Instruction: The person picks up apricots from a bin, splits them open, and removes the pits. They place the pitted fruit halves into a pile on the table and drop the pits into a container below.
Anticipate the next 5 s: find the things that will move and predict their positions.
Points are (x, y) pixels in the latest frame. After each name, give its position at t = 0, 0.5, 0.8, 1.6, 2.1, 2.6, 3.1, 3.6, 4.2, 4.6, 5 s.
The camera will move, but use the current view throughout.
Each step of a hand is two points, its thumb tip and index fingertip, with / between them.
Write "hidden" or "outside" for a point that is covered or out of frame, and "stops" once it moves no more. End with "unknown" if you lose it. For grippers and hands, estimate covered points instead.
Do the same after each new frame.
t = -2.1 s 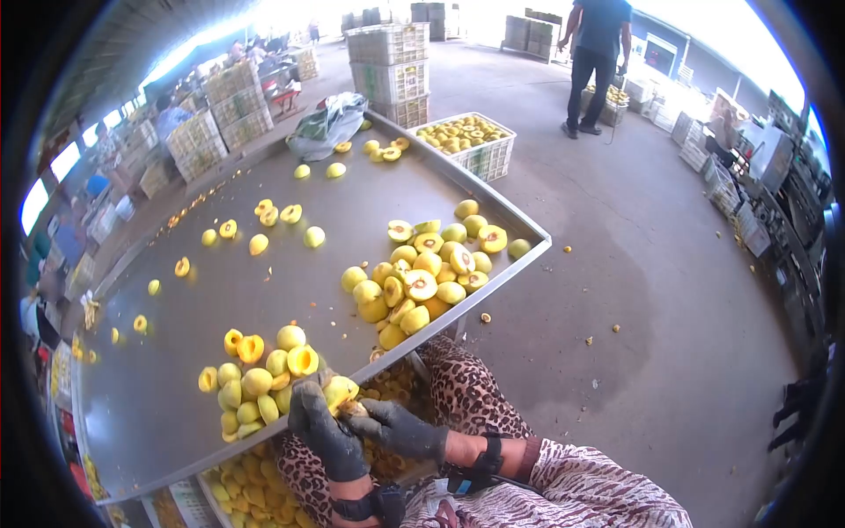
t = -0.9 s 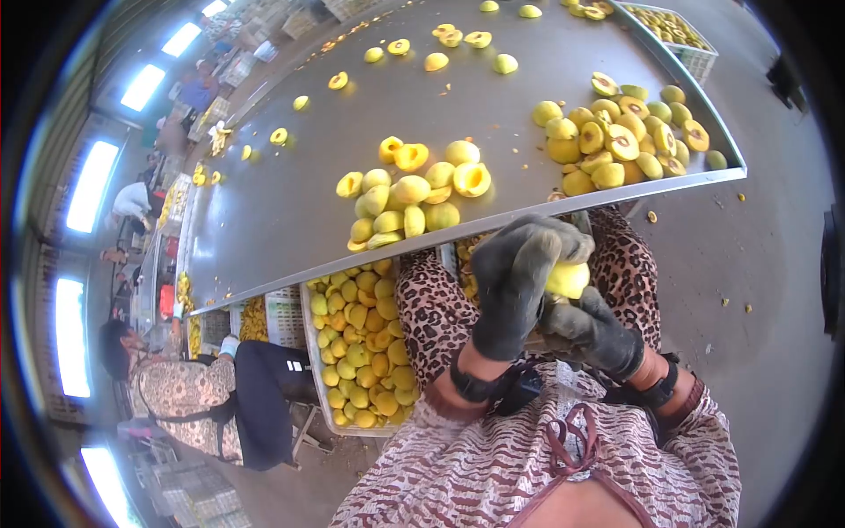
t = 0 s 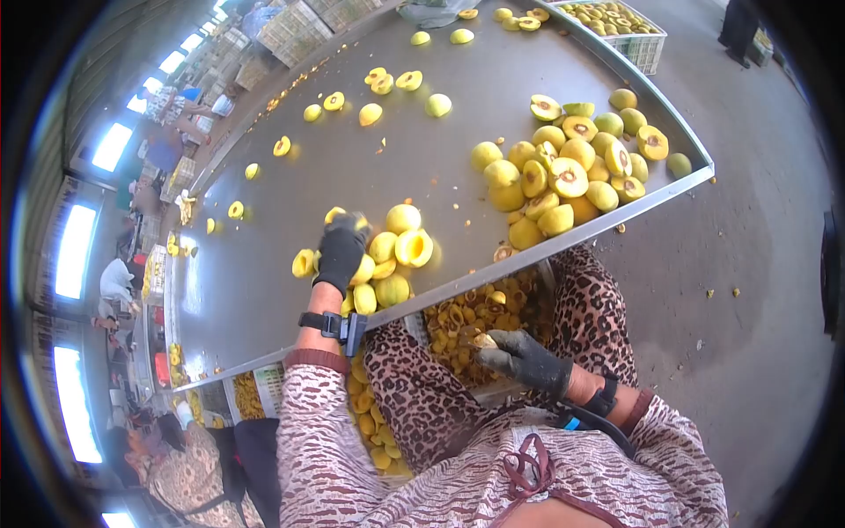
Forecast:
small pitting knife: (485, 342) (532, 299) (528, 288) (504, 298) (503, 338) (551, 280) (521, 270) (512, 287) (517, 298) (507, 309) (504, 319)
yellow apricot half: hidden (490, 159) (475, 197) (500, 282) (465, 255) (443, 239) (428, 227) stops
yellow apricot half: hidden hidden hidden hidden hidden (483, 193) (492, 268) (489, 278) (492, 292) (488, 297) (493, 327)
left hand: (361, 225)/(360, 222) (487, 174)/(505, 147) (451, 194)/(460, 172) (453, 248)/(500, 255) (460, 231)/(450, 213) (471, 171)/(485, 168) (454, 249)/(491, 233) (458, 264)/(482, 246) (459, 280)/(492, 259) (456, 281)/(491, 271) (462, 269)/(500, 297)
right hand: (482, 360)/(480, 357) (525, 317)/(523, 321) (521, 304)/(519, 309) (501, 320)/(490, 310) (500, 346)/(508, 339) (544, 296)/(542, 297) (516, 290)/(517, 288) (502, 310)/(502, 312) (500, 319)/(508, 316) (499, 331)/(497, 315) (505, 350)/(494, 343)

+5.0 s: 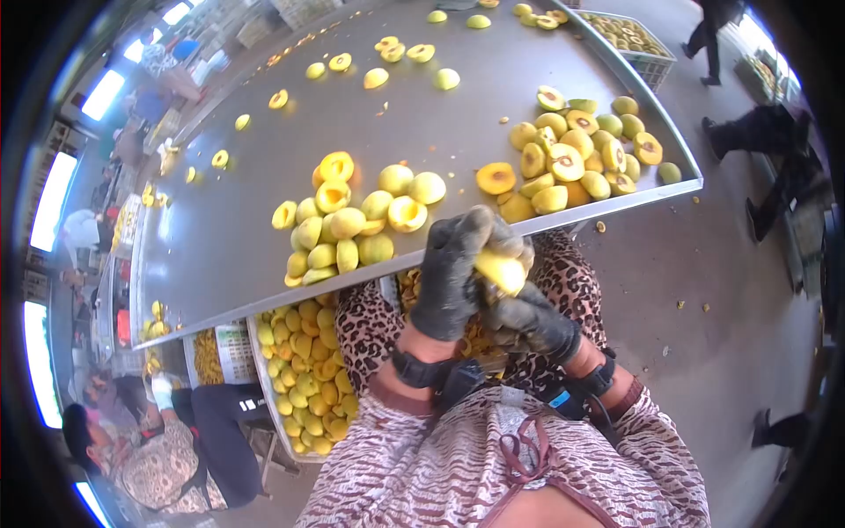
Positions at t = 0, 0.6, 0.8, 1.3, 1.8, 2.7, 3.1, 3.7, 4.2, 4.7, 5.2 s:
small pitting knife: (493, 282) (484, 298) (491, 284) (503, 297) (494, 289) (487, 268) (471, 326) (550, 264) (506, 250) (496, 267) (498, 257)
yellow apricot half: (500, 272) (398, 184) (381, 170) stops
orange-yellow apricot half: (496, 178) (496, 178) (496, 178) (446, 148) (461, 215) (495, 252) (359, 214) hidden hidden hidden hidden
yellow apricot half: hidden hidden hidden hidden hidden hidden hidden (496, 136) (494, 237) (484, 260) (481, 249)
left hand: (475, 211)/(505, 247) (395, 179)/(385, 162) (492, 171)/(486, 144) (427, 136)/(445, 131) (418, 205)/(454, 179) (460, 204)/(499, 236) (364, 216)/(360, 204) (501, 149)/(500, 128) (463, 208)/(498, 205) (474, 219)/(496, 235) (485, 208)/(499, 221)
right hand: (500, 305)/(486, 301) (479, 314)/(488, 310) (485, 300)/(493, 298) (499, 309)/(509, 303) (492, 312)/(497, 301) (490, 280)/(474, 284) (471, 347)/(471, 335) (541, 277)/(541, 280) (501, 269)/(506, 267) (496, 284)/(498, 286) (491, 278)/(481, 276)

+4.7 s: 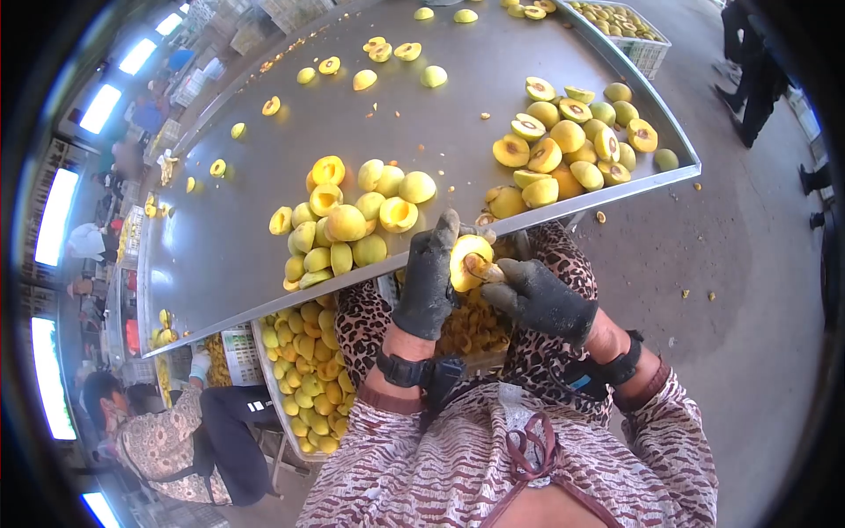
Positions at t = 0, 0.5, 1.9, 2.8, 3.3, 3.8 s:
small pitting knife: (485, 269) (486, 259) hidden hidden hidden (498, 241)
yellow apricot half: (470, 263) (466, 251) (463, 286) hidden hidden hidden
yellow apricot half: hidden hidden hidden (533, 98) (536, 128) (452, 186)
left hand: (458, 222)/(482, 236) (466, 211)/(484, 223) (427, 231)/(447, 255) (543, 107)/(523, 82) (541, 132)/(535, 118) (447, 182)/(442, 160)
right hand: (484, 287)/(488, 287) (478, 281)/(470, 278) (471, 310)/(443, 294) (471, 315)/(470, 307) (472, 277)/(458, 276) (488, 268)/(483, 256)

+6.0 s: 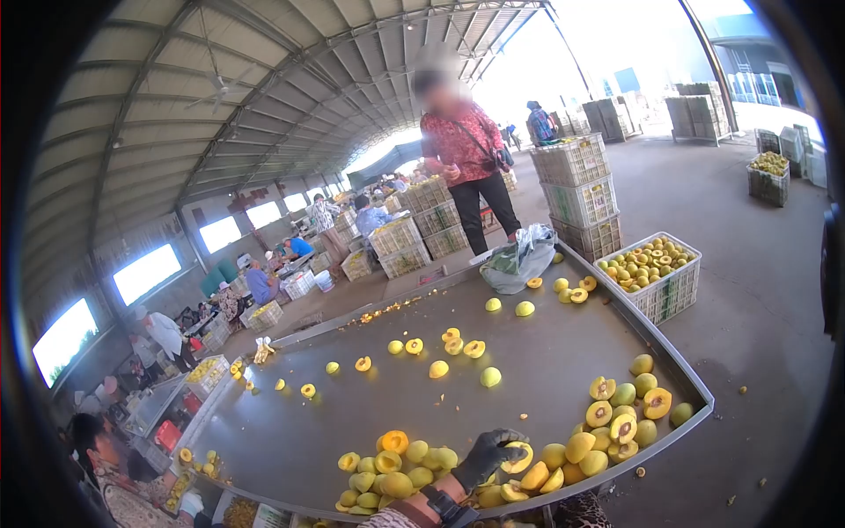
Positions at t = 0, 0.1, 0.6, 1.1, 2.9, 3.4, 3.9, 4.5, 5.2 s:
small pitting knife: hidden (537, 512) (495, 516) (476, 513) (489, 512) outside outside outside (481, 527)
yellow apricot half: hidden (500, 465) (487, 520) (460, 515) (469, 502) outside (389, 446) hidden hidden
yellow apricot half: hidden hidden (475, 475) (475, 475) (475, 475) (475, 475) (475, 475) (494, 471) (460, 508)

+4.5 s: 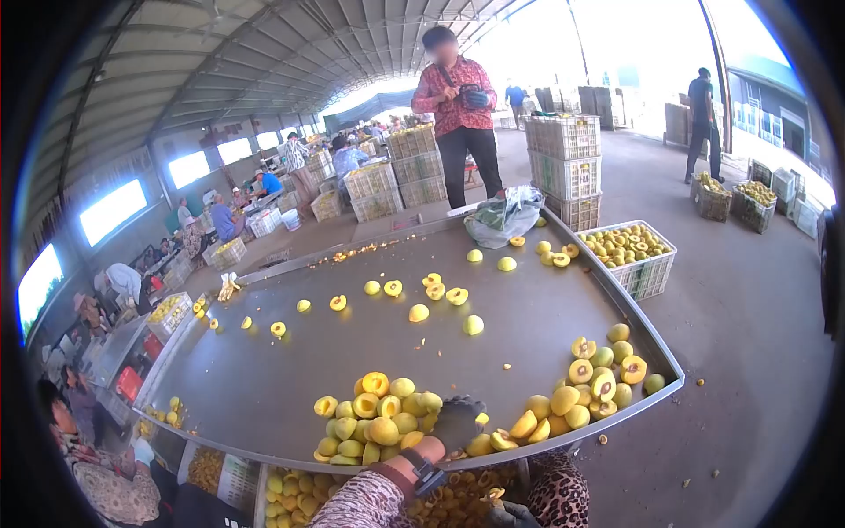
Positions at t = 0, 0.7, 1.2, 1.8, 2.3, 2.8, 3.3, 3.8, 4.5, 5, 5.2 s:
small pitting knife: (495, 500) (483, 476) (484, 461) (475, 519) (488, 512) (525, 488) (555, 479) (517, 480) (502, 503) (490, 512) (497, 504)
yellow apricot half: (481, 420) (468, 454) (479, 450) (344, 412) hidden hidden hidden hidden hidden hidden hidden
orange-yellow apricot half: hidden hidden hidden hidden (500, 427) (500, 427) (506, 438) (485, 471) (502, 488) (440, 426) hidden
ragged yellow apricot half: hidden hidden hidden hidden hidden (479, 409) (516, 390) stops
left hand: (483, 424)/(480, 406) (438, 437)/(469, 426) (459, 430)/(481, 435) (373, 398)/(380, 395) (483, 442)/(491, 422) (477, 404)/(478, 397) (511, 455)/(515, 417) (470, 467)/(489, 458) (489, 459)/(506, 476) (445, 428)/(447, 417) (504, 403)/(503, 383)
right hand: (493, 513)/(487, 508) (479, 490)/(483, 482) (476, 473)/(473, 460) outside (486, 522)/(485, 520) (518, 499)/(514, 500) (542, 489)/(537, 489) (511, 491)/(510, 487) (482, 512)/(480, 509) outside (488, 520)/(488, 520)

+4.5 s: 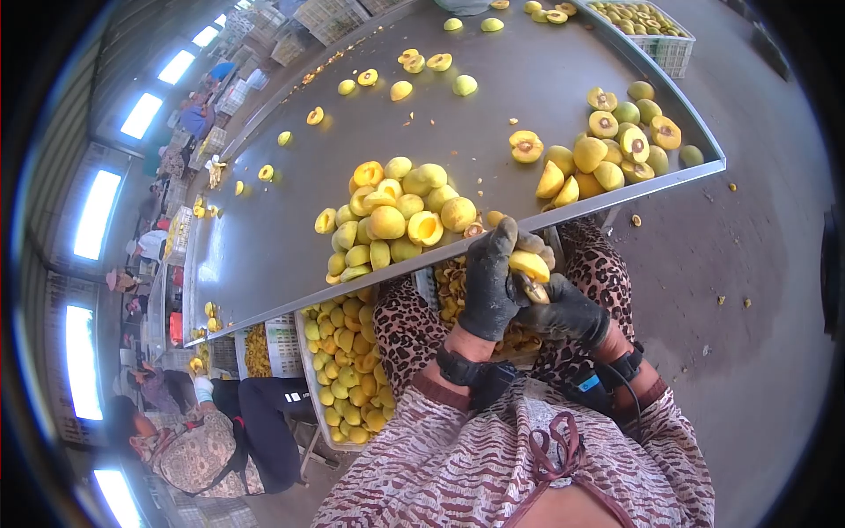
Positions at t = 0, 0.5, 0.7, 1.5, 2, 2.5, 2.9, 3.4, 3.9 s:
small pitting knife: (535, 290) (524, 305) (530, 292) (553, 236) (530, 252) (531, 289) (495, 327) (526, 301) (533, 301)
orange-yellow apricot half: (529, 265) (444, 199) hidden hidden hidden hidden hidden hidden hidden
ragged yellow apricot half: (526, 147) (526, 147) (526, 147) (533, 210) (521, 225) (540, 260) (474, 210) hidden hidden
orange-yellow apricot half: (549, 180) (549, 180) (549, 180) (549, 180) (549, 180) (549, 180) (549, 180) (565, 195) (488, 189)
left hand: (505, 225)/(533, 250) (452, 200)/(452, 187) (517, 160)/(511, 135) (511, 201)/(525, 190) (483, 206)/(507, 211) (525, 224)/(540, 244) (452, 167)/(475, 194) (543, 188)/(561, 168) (466, 171)/(492, 176)
right hand: (513, 304)/(510, 301) (518, 327)/(522, 328) (522, 315)/(523, 315) (537, 255)/(535, 242) (511, 262)/(512, 252) (506, 315)/(497, 296) (493, 342)/(496, 339) (523, 319)/(525, 313) (532, 306)/(542, 303)

